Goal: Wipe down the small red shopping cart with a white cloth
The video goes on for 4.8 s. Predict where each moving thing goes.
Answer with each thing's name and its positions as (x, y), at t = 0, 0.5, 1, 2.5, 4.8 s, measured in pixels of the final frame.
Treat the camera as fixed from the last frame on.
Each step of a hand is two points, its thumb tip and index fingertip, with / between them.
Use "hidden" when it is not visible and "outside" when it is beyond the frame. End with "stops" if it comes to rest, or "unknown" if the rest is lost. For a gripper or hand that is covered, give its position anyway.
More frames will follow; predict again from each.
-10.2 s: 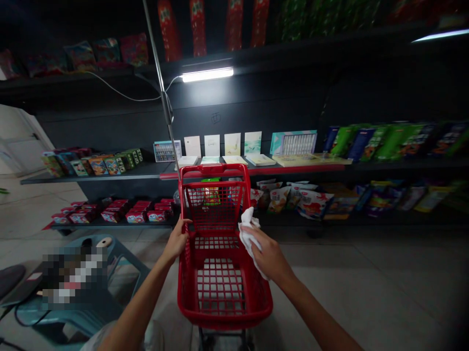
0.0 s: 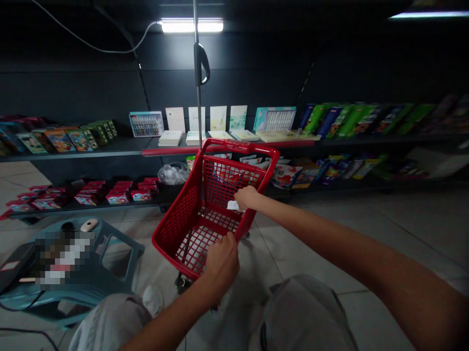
small red shopping cart: (214, 210) (229, 202) (232, 198) (232, 196) (233, 193)
white cloth: hidden (223, 224) (274, 168) (213, 232) hidden
left hand: (236, 250)/(233, 242) (229, 240)/(228, 236) (228, 233)/(225, 234) (212, 214)/(203, 229) (209, 212)/(200, 226)

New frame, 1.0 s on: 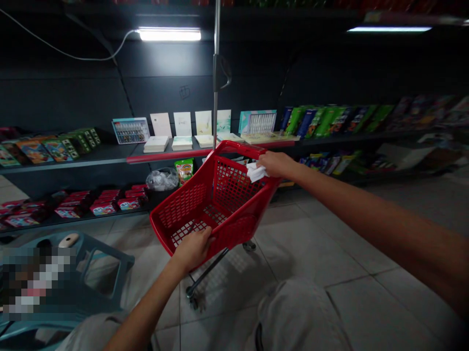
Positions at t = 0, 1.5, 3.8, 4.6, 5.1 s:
white cloth: (256, 172) (199, 238) hidden (245, 224) (230, 223)
left hand: (213, 239)/(211, 240) (197, 221)/(190, 236) (194, 219)/(186, 233) (194, 221)/(181, 233) (191, 221)/(178, 232)
right hand: (264, 168)/(262, 168) (200, 246)/(196, 233) unknown

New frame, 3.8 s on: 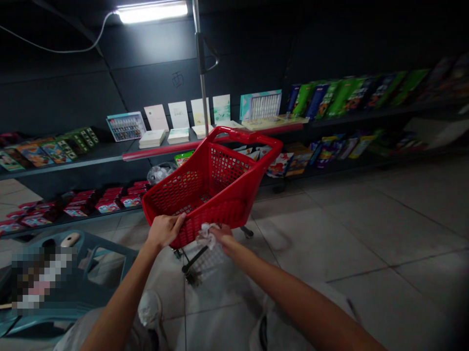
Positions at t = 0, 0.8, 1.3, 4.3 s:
small red shopping cart: (211, 193) (209, 192) (209, 191) (182, 198)
white cloth: hidden (245, 219) (228, 218) (203, 211)
left hand: (185, 216)/(179, 231) (185, 218)/(173, 231) (182, 219)/(170, 231) (158, 213)/(165, 226)

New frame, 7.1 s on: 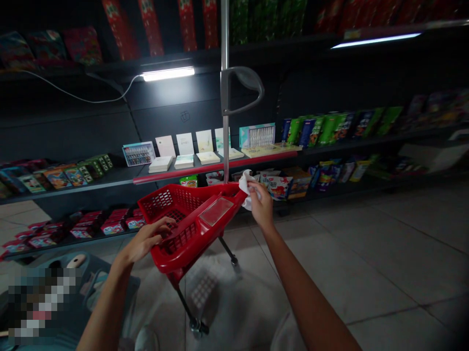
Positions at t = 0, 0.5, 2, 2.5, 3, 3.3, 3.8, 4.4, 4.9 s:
small red shopping cart: (187, 224) (189, 223) (183, 231) (184, 224) (177, 229) (164, 227) (172, 222) (175, 221) (180, 221)
white cloth: (246, 187) (251, 191) (243, 206) (225, 183) (213, 208) (208, 190) (170, 206) (158, 227) (169, 211)
left hand: (161, 243)/(176, 226) (162, 240)/(176, 221) (127, 224)/(136, 223) (196, 244)/(202, 225) (162, 233)/(167, 232) (184, 244)/(188, 234) (180, 241)/(181, 250) (157, 237)/(159, 254) (190, 242)/(198, 228)
right hand: (252, 190)/(246, 185) (256, 193)/(252, 187) (250, 195)/(244, 199) (234, 179)/(231, 171) (227, 199)/(215, 194) (216, 205)/(208, 175) (172, 215)/(167, 205) (158, 244)/(155, 240) (182, 241)/(173, 235)

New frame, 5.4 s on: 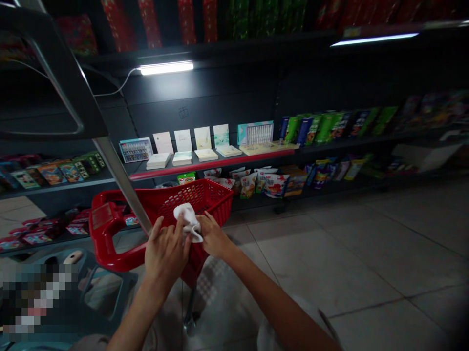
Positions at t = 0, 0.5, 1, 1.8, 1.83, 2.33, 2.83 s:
white cloth: (188, 220) (177, 229) (233, 210) (159, 268) (160, 270) (165, 266) (198, 234)
left hand: (189, 234)/(184, 217) (176, 238)/(173, 242) (162, 236)/(157, 242) (168, 228)/(165, 234) (168, 228)/(166, 233) (173, 225)/(170, 230) (173, 225)/(169, 230)
right hand: (198, 234)/(188, 221) (184, 239)/(175, 225) (240, 212)/(241, 207) (163, 267)/(162, 256) (164, 267)/(163, 258) (167, 265)/(165, 252) (204, 235)/(203, 229)

